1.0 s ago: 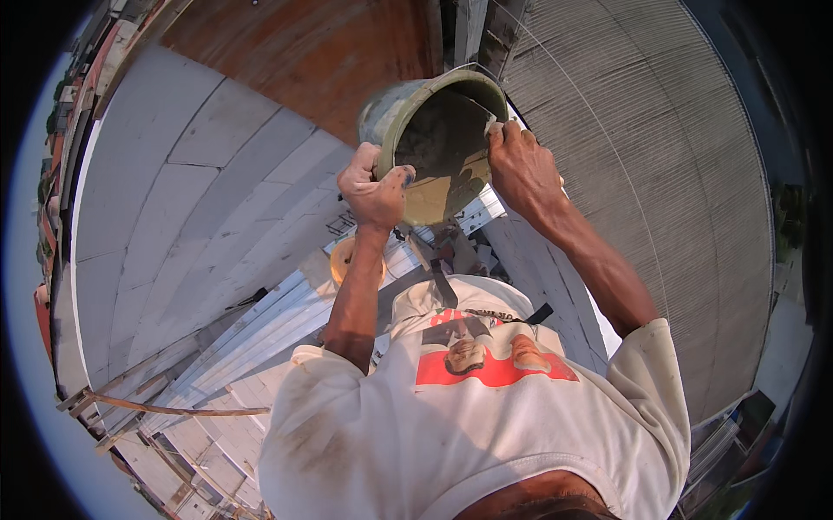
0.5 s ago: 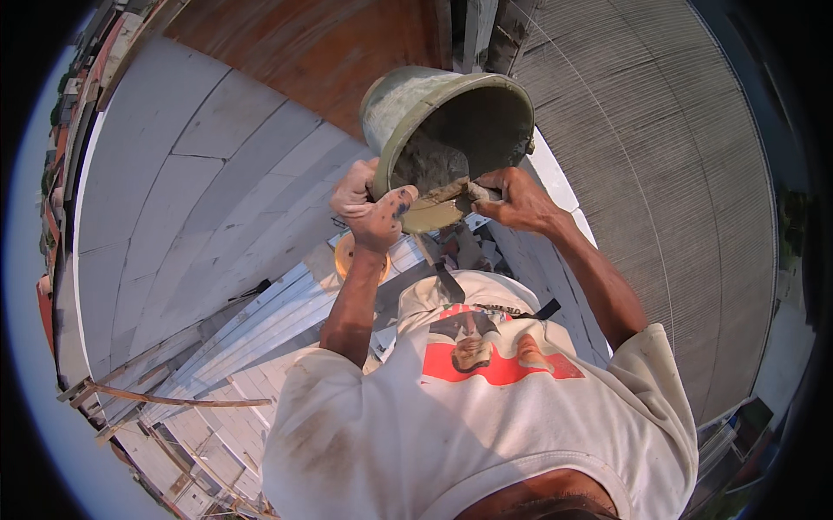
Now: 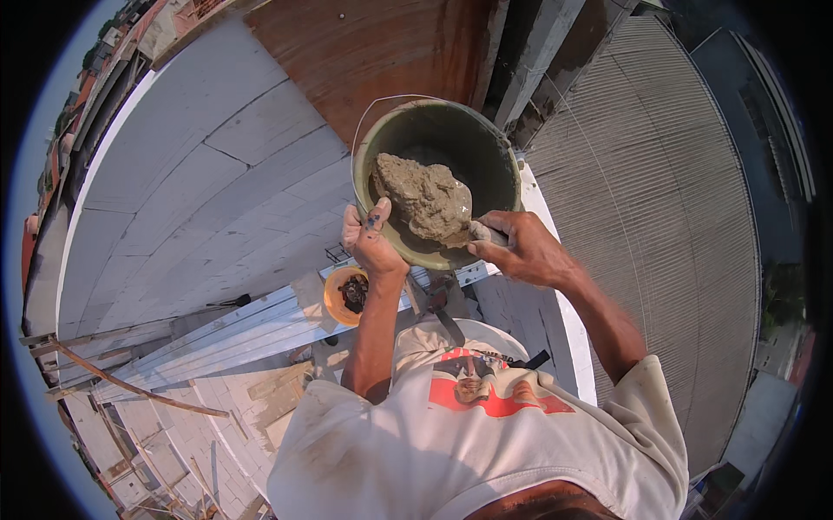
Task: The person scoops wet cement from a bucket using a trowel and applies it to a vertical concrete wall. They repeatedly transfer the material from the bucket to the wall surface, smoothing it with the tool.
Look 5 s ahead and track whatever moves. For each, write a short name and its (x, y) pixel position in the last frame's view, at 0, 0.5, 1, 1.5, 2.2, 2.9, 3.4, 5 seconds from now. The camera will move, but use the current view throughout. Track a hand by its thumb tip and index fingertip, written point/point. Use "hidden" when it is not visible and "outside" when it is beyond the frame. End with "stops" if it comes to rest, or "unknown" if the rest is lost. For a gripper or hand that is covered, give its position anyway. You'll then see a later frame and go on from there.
green plastic bucket: (436, 182) (415, 221) (436, 201) (467, 196) (471, 194) (469, 186) (488, 199) (386, 330)
cement trowel with wooden handle: (461, 226) outside (511, 200) (503, 194) (513, 185) (512, 204) (475, 237) (503, 299)
left hand: (387, 207)/(375, 199) (377, 240)/(372, 234) (393, 211)/(383, 215) (419, 194)/(400, 197) (427, 200)/(410, 207) (445, 226)/(430, 231) (432, 224)/(422, 228) (385, 350)/(387, 355)
right hand: (478, 249)/(481, 236) outside (535, 234)/(520, 218) (518, 238)/(516, 215) (512, 228)/(515, 209) (521, 231)/(523, 219) (481, 268)/(480, 254) (506, 301)/(512, 304)

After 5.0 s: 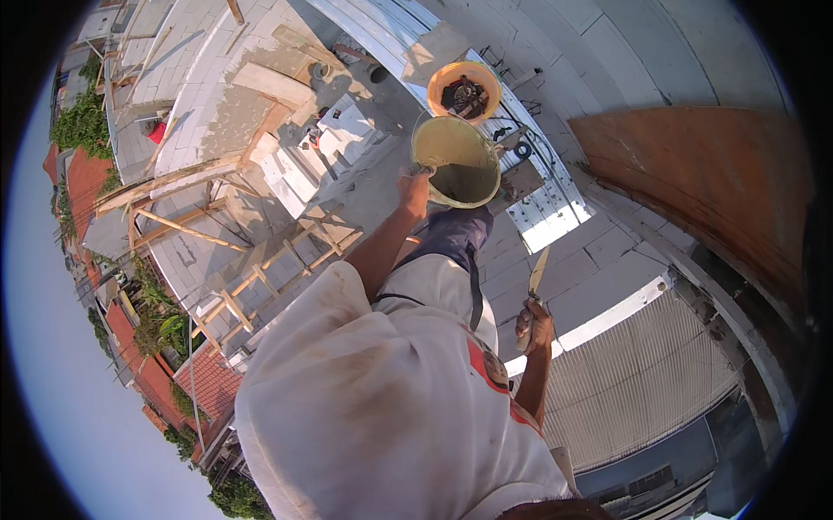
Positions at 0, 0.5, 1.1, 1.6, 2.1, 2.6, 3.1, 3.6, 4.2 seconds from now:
green plastic bucket: (456, 161) (302, 115) hidden hidden hidden hidden hidden hidden hidden
cement trowel with wooden handle: (532, 294) (525, 289) (599, 292) (615, 270) (642, 289) (653, 287) (662, 290) (673, 290) (617, 231)
left hand: (431, 168)/(423, 170) (294, 145)/(294, 146) (447, 238)/(440, 204) (443, 225)/(440, 186) (442, 218)/(444, 180) (446, 224)/(445, 189) (439, 230)/(443, 193) stops
right hand: (532, 299)/(528, 305) (521, 292)/(518, 298) (594, 292)/(584, 290) (608, 268)/(602, 263) (635, 285)/(628, 284) (646, 283)/(639, 286) (653, 291)/(648, 295) (669, 294)/(679, 293) (617, 247)/(607, 239)

